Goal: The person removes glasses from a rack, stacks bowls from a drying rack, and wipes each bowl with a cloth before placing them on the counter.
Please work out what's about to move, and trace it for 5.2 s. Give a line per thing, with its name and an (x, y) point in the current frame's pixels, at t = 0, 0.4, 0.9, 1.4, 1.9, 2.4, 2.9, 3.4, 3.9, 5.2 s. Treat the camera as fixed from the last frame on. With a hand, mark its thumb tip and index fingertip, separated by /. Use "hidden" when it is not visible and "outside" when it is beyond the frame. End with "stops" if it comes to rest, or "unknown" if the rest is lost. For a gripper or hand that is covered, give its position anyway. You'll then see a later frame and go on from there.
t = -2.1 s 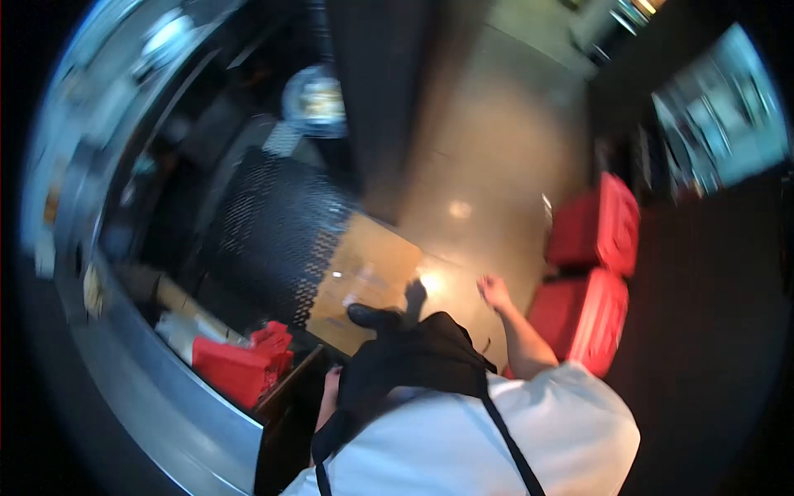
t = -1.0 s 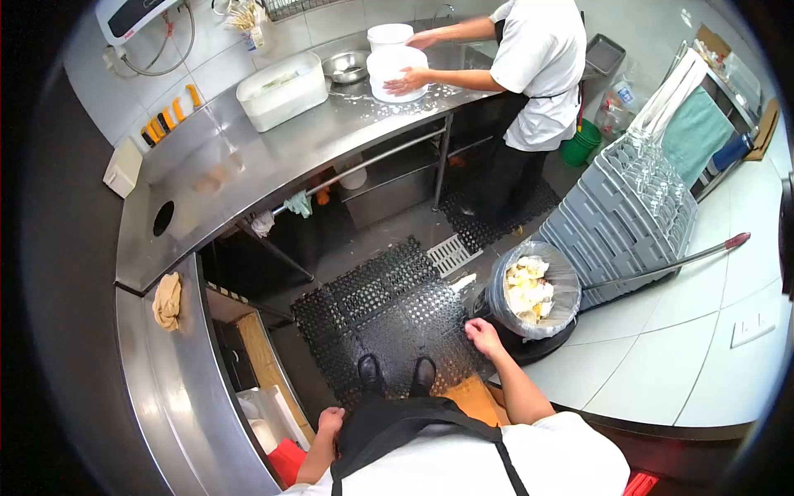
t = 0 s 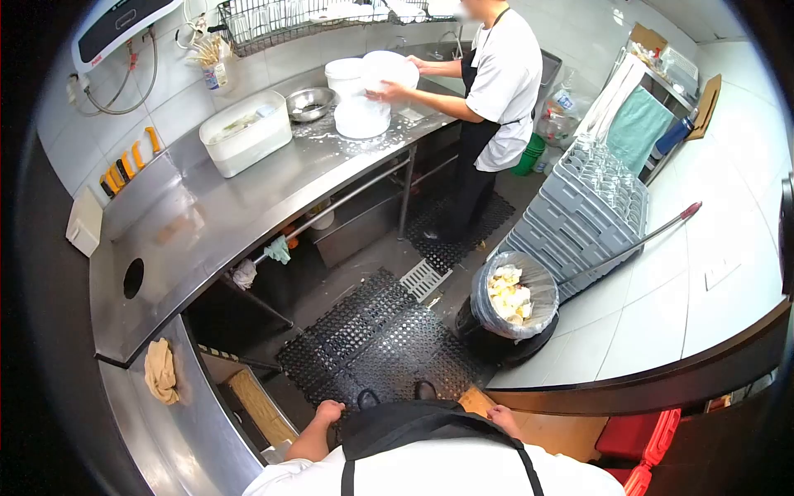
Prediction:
left hand: (344, 405)/(340, 407) (337, 400)/(333, 401) (334, 387)/(330, 390) (344, 397)/(340, 400) (350, 400)/(346, 402) (354, 391)/(348, 394) (467, 308)/(465, 303) (568, 184)/(570, 176) (586, 181)/(595, 175) (590, 174)/(599, 166)
right hand: (485, 410)/(487, 413) (484, 420)/(486, 423) (472, 429)/(474, 432) (474, 431)/(475, 433) (474, 433)/(474, 438) (470, 434)/(469, 439) (468, 412)/(465, 414) (534, 316)/(530, 317) (437, 353)/(433, 355) (597, 191)/(601, 194)

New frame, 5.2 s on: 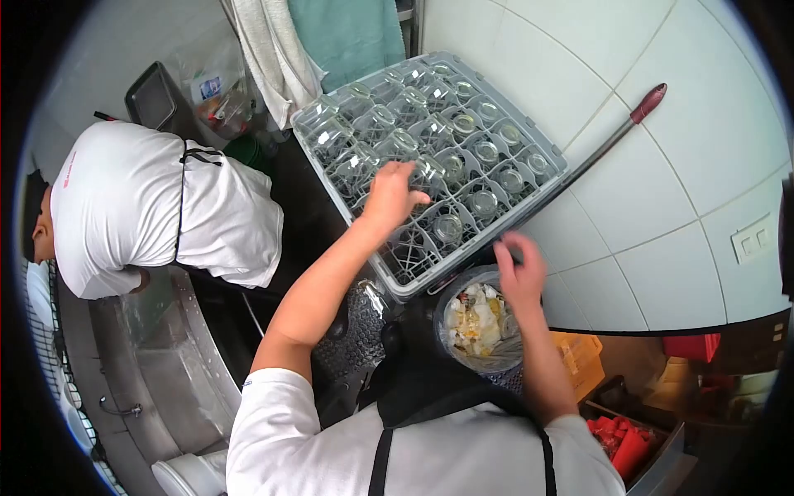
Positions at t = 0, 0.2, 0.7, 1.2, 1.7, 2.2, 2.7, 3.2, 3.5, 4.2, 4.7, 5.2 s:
clear drinking glass: (397, 184) (415, 198) hidden hidden hidden (418, 196) stops
left hand: (423, 202)/(414, 165) (421, 204)/(416, 167) (402, 213)/(401, 203) (342, 181)/(327, 162) (338, 153)/(315, 139) (334, 165)/(322, 153) (320, 126)/(304, 107) (323, 132)/(306, 125) (346, 113)/(333, 95) (350, 112)/(350, 90) (366, 101)/(364, 81) (373, 94)/(373, 87)
right hand: (502, 249)/(508, 241) (435, 157)/(444, 149) (342, 185)/(339, 175) (362, 171)/(356, 164) (376, 168)/(381, 161) (403, 156)/(406, 154) (352, 139)/(349, 130) (345, 139)/(349, 133) (348, 140)/(351, 136) (354, 132)/(358, 135) stops

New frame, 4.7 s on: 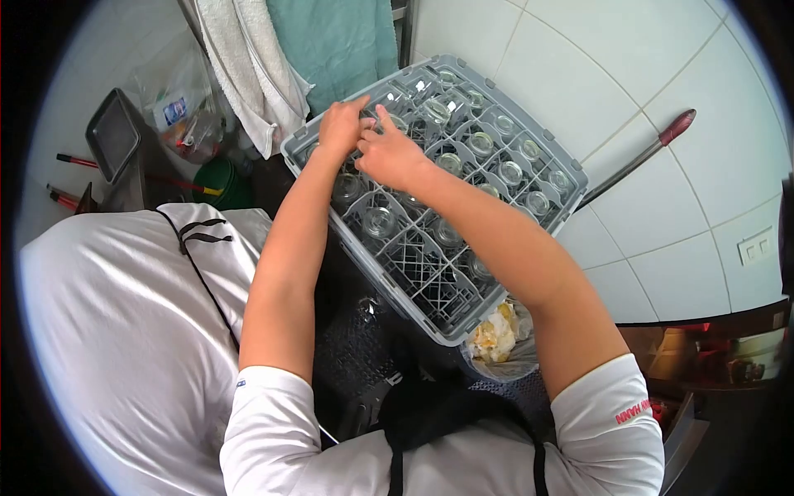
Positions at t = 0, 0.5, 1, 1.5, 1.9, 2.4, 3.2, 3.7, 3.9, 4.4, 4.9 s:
left hand: (371, 120)/(366, 96) (377, 111)/(376, 102) (378, 175)/(369, 137) (402, 155)/(384, 128) (426, 146)/(404, 132) (420, 96)/(406, 95) (489, 292)/(466, 271) (445, 490)/(442, 495) (457, 483)/(454, 484) (477, 489)/(475, 490) outside
right hand: (374, 165)/(373, 164) (371, 166)/(375, 166) (437, 216)/(438, 189) (495, 242)/(516, 215) (499, 241)/(517, 220) (499, 239)/(513, 227) (497, 250)/(504, 248) (494, 263)/(502, 251) (495, 264)/(503, 248) (505, 407)/(502, 396) (506, 416)/(506, 404)

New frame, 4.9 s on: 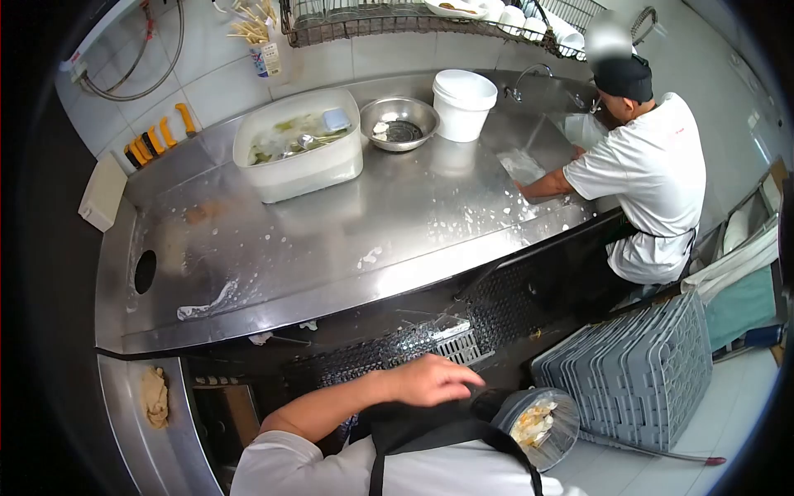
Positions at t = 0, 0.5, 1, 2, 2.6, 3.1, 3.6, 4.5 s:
left hand: (461, 395)/(472, 387) outside (519, 425)/(527, 397) (377, 371)/(375, 368) (338, 439)/(335, 437) (352, 464)/(350, 460) (368, 454)/(365, 446) (359, 463)/(356, 456)
right hand: (506, 418)/(512, 420) (506, 377)/(510, 371) (500, 437)/(501, 439) (463, 476)/(461, 478) (477, 478)/(477, 477) outside outside outside

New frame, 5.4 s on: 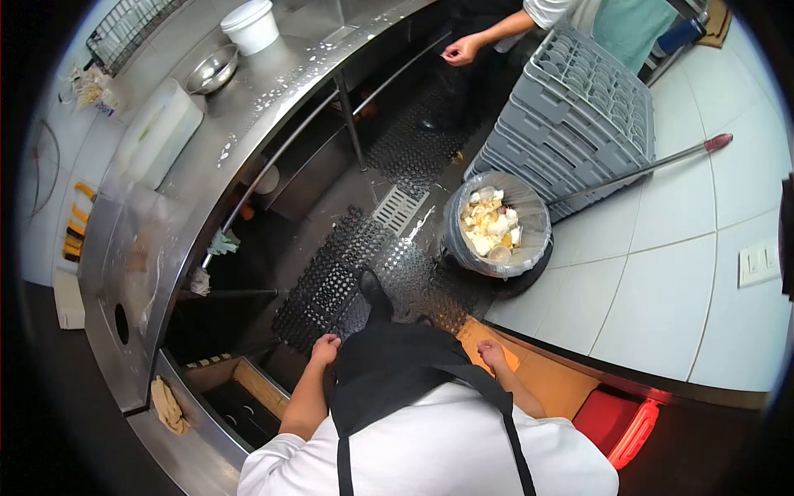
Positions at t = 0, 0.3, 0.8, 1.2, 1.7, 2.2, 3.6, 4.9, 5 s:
left hand: (338, 340)/(335, 337) (336, 350)/(333, 348) (335, 353)/(333, 351) (336, 348)/(334, 349) (338, 358)/(336, 359) (332, 353)/(330, 354) (342, 297)/(348, 300) outside outside
right hand: (477, 344)/(478, 346) (477, 339)/(477, 342) (475, 340)/(475, 343) (477, 336)/(476, 339) (473, 330)/(473, 333) (466, 342)/(467, 345) (441, 191)/(440, 193) outside outside

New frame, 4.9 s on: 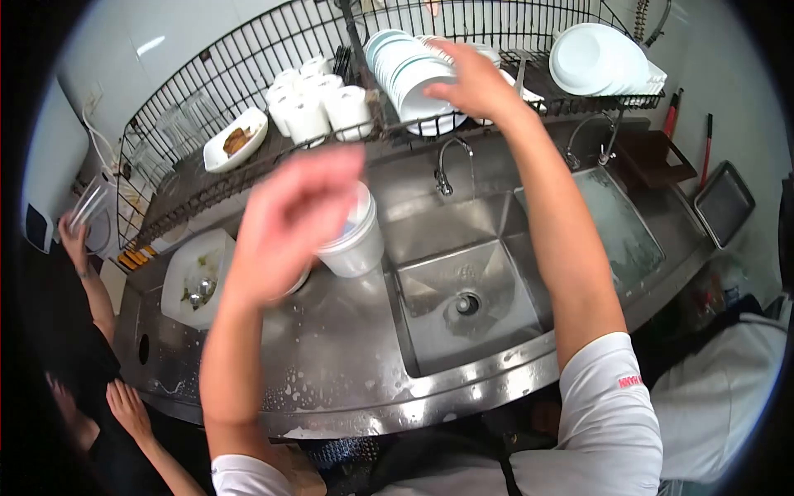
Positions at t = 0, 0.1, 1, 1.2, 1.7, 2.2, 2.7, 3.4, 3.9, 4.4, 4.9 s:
stack of white bowls: (413, 79) (417, 81) (409, 83) (408, 83) (407, 80) (431, 76) (420, 76) (426, 26) (392, 24) (317, 91) (185, 440)
left hand: (346, 227)/(354, 176) (404, 47)/(399, 41) (429, 40)/(417, 43) (431, 29)/(413, 45) (416, 32)/(409, 49) (424, 24)/(420, 46) (421, 24)/(426, 40) outside outside (175, 88)/(250, 25) (158, 455)/(152, 408)
right hand: (431, 88)/(436, 44) (427, 83)/(425, 54) (442, 75)/(433, 54) (445, 80)/(424, 54) (450, 75)/(445, 57) (472, 68)/(458, 50) (453, 76)/(439, 49) (459, 78)/(444, 56) (441, 56)/(438, 28) (408, 112)/(400, 75) (212, 447)/(198, 440)

